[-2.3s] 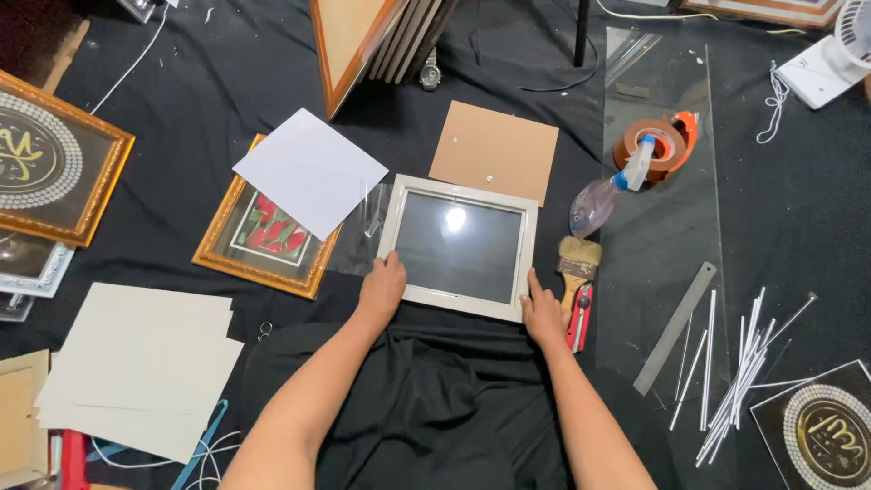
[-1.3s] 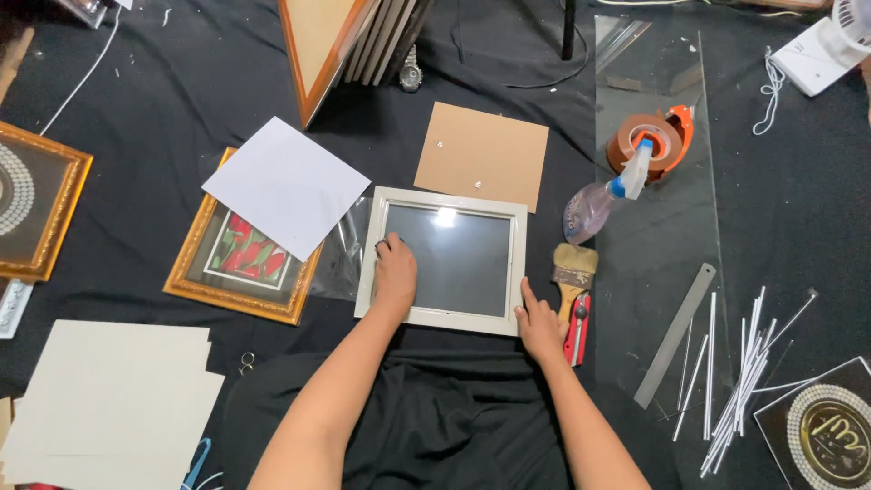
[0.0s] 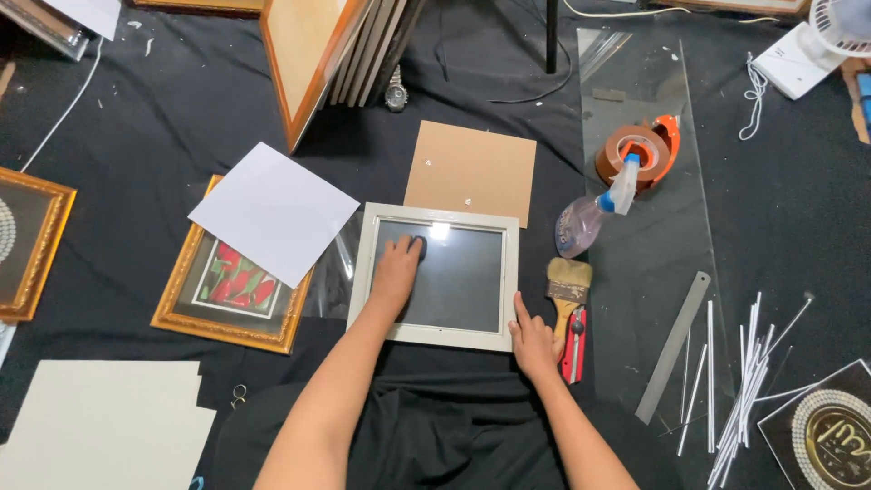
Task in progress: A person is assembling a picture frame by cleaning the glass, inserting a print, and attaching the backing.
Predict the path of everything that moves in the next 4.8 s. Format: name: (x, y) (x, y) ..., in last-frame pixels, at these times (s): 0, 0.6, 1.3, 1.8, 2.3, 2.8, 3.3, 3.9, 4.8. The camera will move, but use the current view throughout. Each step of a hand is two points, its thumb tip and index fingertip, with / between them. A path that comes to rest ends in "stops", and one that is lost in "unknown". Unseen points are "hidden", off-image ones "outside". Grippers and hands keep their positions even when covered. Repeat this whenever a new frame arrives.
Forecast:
dark blue cleaning cloth: (415, 246) (441, 315) (452, 229) (471, 301) (478, 237) (490, 294) (495, 228) (494, 229) (489, 308)
left hand: (410, 257)/(419, 242) (431, 329)/(447, 320) (447, 237)/(453, 232) (464, 309)/(477, 302) (473, 247)/(481, 240) (480, 303)/(492, 295) (493, 240)/(499, 236) (492, 239)/(500, 231) (484, 323)/(495, 315)

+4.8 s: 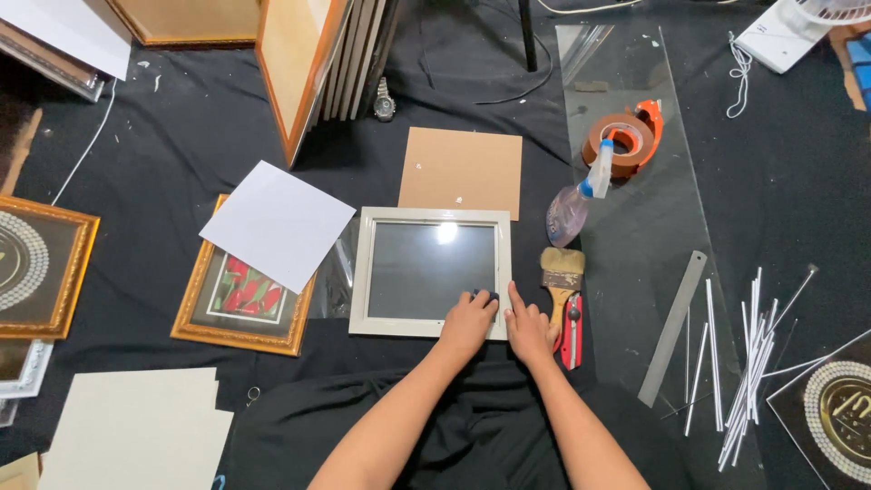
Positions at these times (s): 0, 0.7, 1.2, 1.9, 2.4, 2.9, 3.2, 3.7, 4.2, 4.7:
dark blue cleaning cloth: (486, 298) (391, 306) (488, 309) (368, 304) (482, 283) (373, 268) (473, 262) (372, 243) (479, 244) (385, 230)
left hand: (482, 313)/(492, 304) (376, 321)/(390, 319) (479, 317)/(490, 320) (364, 318)/(370, 315) (488, 312)/(489, 284) (375, 289)/(370, 270) (479, 284)/(478, 260) (369, 255)/(368, 243) (473, 263)/(480, 244) (397, 247)/(384, 228)

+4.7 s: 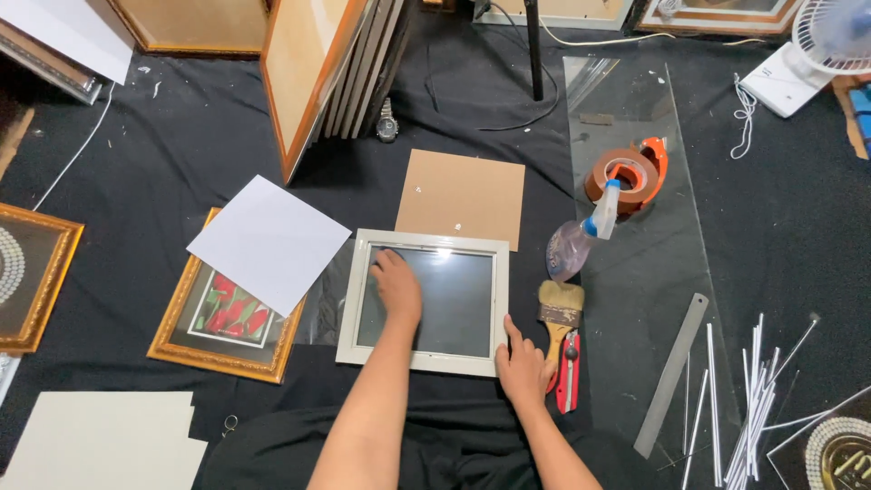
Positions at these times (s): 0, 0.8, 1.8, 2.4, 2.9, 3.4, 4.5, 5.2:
dark blue cleaning cloth: (386, 255) (375, 256) (410, 302) (376, 326) (440, 340) (415, 335) (473, 329) (430, 282)
left hand: (397, 273)/(386, 253) (375, 276)/(369, 253) (411, 324)/(410, 302) (360, 336)/(376, 329) (428, 348)/(438, 349) (406, 349)/(418, 344) (470, 348)/(480, 335) (429, 297)/(432, 280)

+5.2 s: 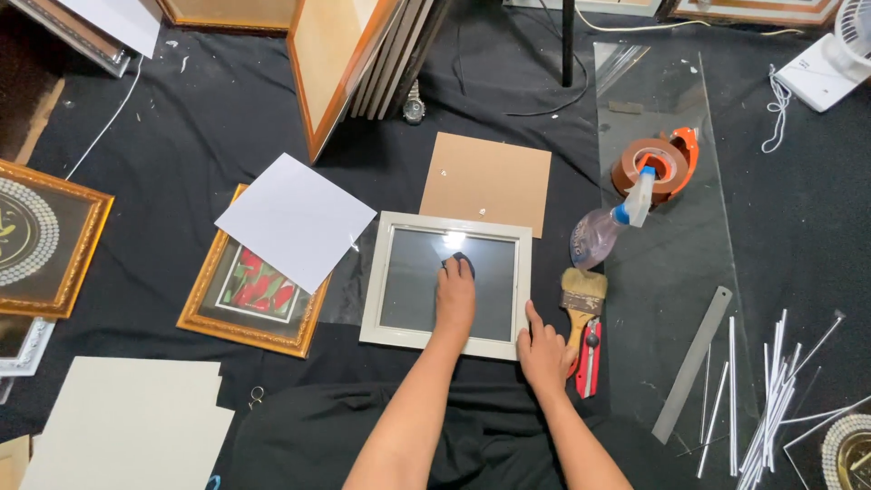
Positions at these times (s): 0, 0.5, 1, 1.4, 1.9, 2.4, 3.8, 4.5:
dark blue cleaning cloth: (460, 263) (402, 231) (449, 235) (515, 247) (487, 323) (466, 301) (559, 304) (559, 304)
left hand: (458, 278)/(462, 261) (403, 238)/(397, 225) (450, 244)/(447, 229) (510, 264)/(522, 245) (483, 346)/(483, 302) (373, 328)/(361, 303) (368, 324)/(347, 300) (440, 364)/(435, 337)
right hand: (524, 330)/(526, 304) (524, 330)/(526, 304) (522, 331)/(524, 304) (527, 329)/(530, 303) (524, 331)/(526, 305) (446, 317)/(463, 301) (564, 364)/(569, 348) (668, 382)/(667, 378)

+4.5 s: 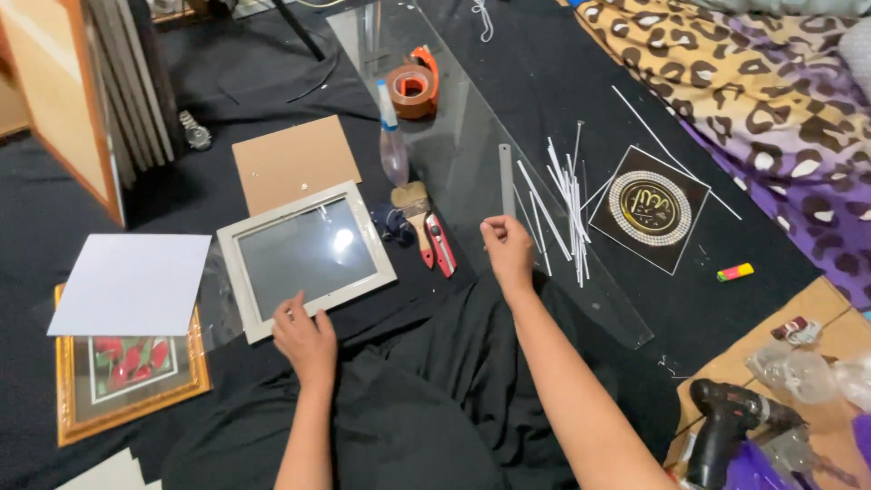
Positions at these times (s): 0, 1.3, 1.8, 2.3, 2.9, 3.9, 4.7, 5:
black and gold calligraphy print: (649, 210) (675, 207) (624, 152) (409, 264) (339, 251) (333, 250) (312, 247) (343, 242)
left hand: (322, 316)/(301, 294) (409, 314)/(397, 321) (407, 310)/(400, 313) (363, 306)/(306, 290) (312, 315)/(315, 314) (339, 294)/(306, 263) (381, 256)/(346, 220) (294, 301)/(231, 286)
right hand: (485, 229)/(486, 227) (699, 246)/(709, 248) (687, 168)/(702, 164) (474, 267)/(467, 256) (407, 272)/(421, 260) (386, 278)/(383, 262) (416, 265)/(406, 254) (401, 241)/(398, 228)

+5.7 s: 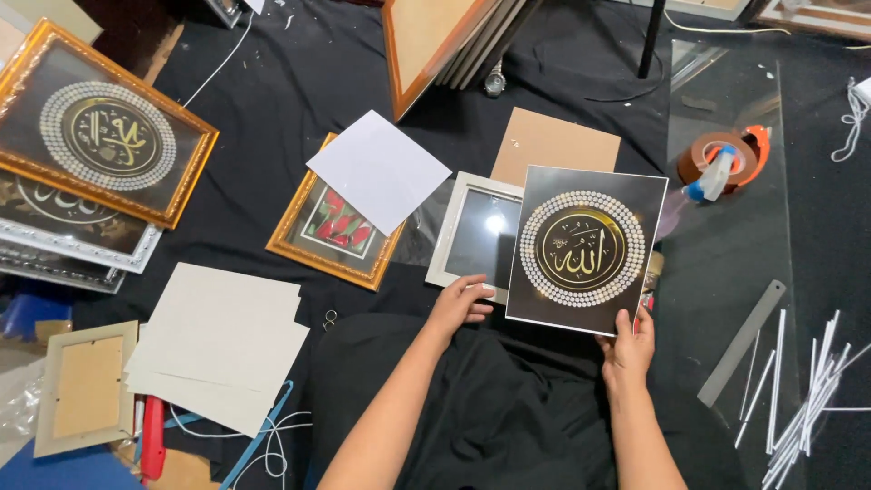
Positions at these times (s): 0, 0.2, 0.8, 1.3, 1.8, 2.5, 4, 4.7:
black and gold calligraphy print: (582, 249) (596, 250) (573, 255) (619, 258) (732, 253) (827, 319) hidden (670, 240)
white paper sheet: (378, 170) (378, 170) (378, 170) (378, 170) (378, 170) (378, 170) (381, 168) (394, 92)
left hand: (480, 286)/(485, 279) (485, 292)/(486, 285) (477, 280)/(482, 282) (438, 257)/(439, 252) (385, 237)/(339, 238) (375, 244)/(352, 241) (388, 226)/(356, 209) (376, 210)/(344, 197)
right hand: (627, 307)/(638, 302) (633, 309)/(644, 305) (651, 311)/(656, 299) (666, 322)/(675, 316) (763, 347)/(783, 335) (831, 410)/(841, 403) (434, 157)/(441, 155) (440, 84)/(438, 83)

